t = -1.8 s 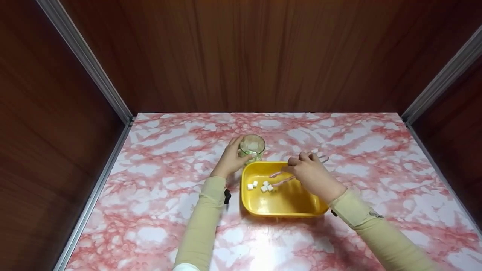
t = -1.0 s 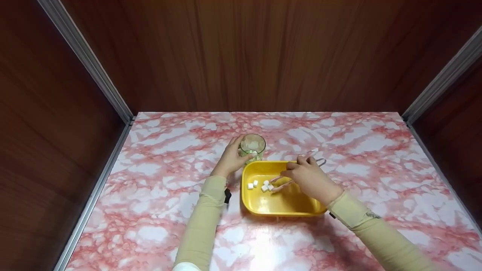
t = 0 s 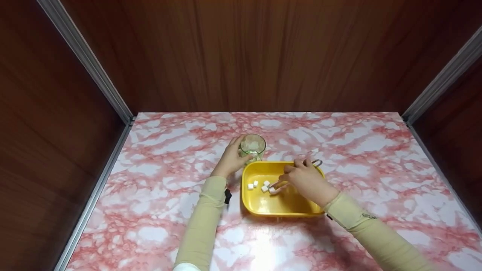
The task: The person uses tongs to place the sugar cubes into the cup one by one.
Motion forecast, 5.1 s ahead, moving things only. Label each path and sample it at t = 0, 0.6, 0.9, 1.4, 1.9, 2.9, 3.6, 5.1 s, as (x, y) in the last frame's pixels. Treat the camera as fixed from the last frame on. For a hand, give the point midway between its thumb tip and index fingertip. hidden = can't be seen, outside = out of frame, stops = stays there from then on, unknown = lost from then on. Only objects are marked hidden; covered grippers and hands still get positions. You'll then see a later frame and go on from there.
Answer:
pink tongs: (295, 175) (295, 176) (297, 173) (300, 167) (300, 160) (292, 141) (286, 139) (288, 139)
white sugar cube: (272, 190) (272, 190) (273, 187) (275, 181) (274, 172) (263, 150) (258, 147) hidden
right hand: (290, 180) (291, 180) (291, 176) (294, 169) (294, 160) (285, 143) (280, 138) (281, 138)

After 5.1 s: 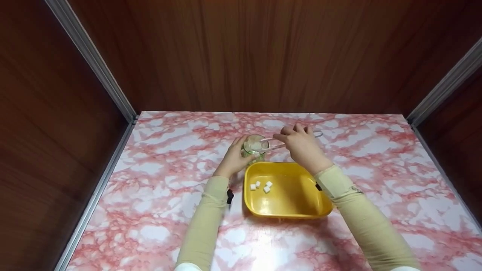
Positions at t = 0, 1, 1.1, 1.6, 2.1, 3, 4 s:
pink tongs: (291, 140) (302, 154) (301, 157) (302, 162) (299, 168) (295, 169) (292, 170)
right hand: (284, 139) (294, 153) (295, 155) (295, 162) (292, 169) (289, 172) (287, 173)

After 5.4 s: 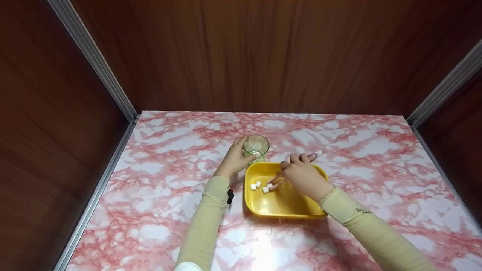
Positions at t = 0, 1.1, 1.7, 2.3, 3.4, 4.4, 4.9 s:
pink tongs: (292, 170) (300, 167) (303, 161) (302, 152) (291, 140) stops
white sugar cube: (270, 185) (276, 181) (277, 174) (273, 163) (263, 148) hidden hidden
right hand: (284, 173) (294, 169) (297, 162) (296, 151) (285, 139) stops

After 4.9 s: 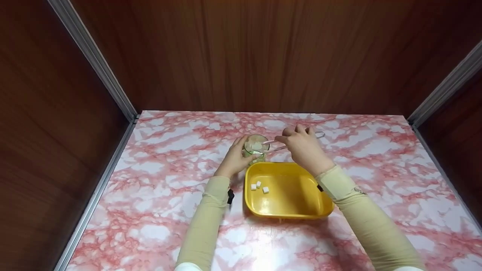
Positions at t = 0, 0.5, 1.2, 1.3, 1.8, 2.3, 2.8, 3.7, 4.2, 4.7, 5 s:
pink tongs: (293, 141) (295, 144) (298, 154) (299, 156) (298, 163) (293, 170) (290, 174) stops
right hand: (287, 139) (288, 143) (290, 152) (290, 154) (293, 162) (288, 171) (287, 175) (285, 180) stops

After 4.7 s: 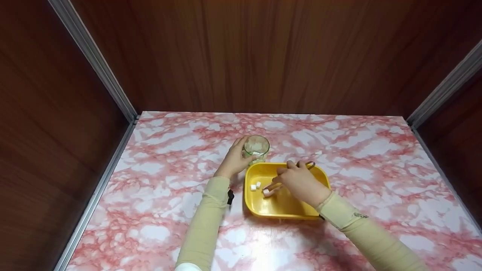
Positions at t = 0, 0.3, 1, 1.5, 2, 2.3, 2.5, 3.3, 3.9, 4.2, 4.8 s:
pink tongs: (289, 178) (289, 178) (296, 167) (298, 152) (294, 141) (293, 140) (291, 140) (289, 142) (292, 143) (294, 146) (297, 156)
white sugar cube: (266, 192) (267, 191) (270, 179) (269, 163) (265, 149) (265, 148) (263, 148) hidden hidden hidden hidden
right hand: (285, 181) (285, 180) (291, 168) (291, 152) (287, 140) (286, 139) (285, 139) (283, 140) (285, 143) (287, 145) (288, 154)

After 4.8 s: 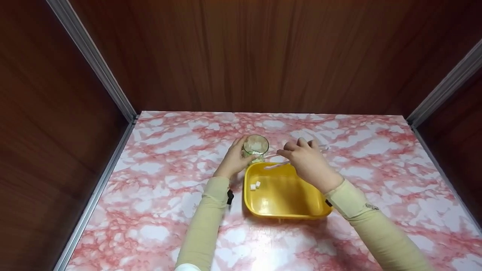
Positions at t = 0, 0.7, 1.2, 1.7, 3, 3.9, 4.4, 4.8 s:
pink tongs: (296, 156) (291, 164) (286, 170) (284, 171) (282, 172) (282, 174) (285, 174) (289, 172)
right hand: (288, 154) (284, 164) (282, 171) (281, 172) (277, 175) (278, 178) (281, 177) (285, 174)

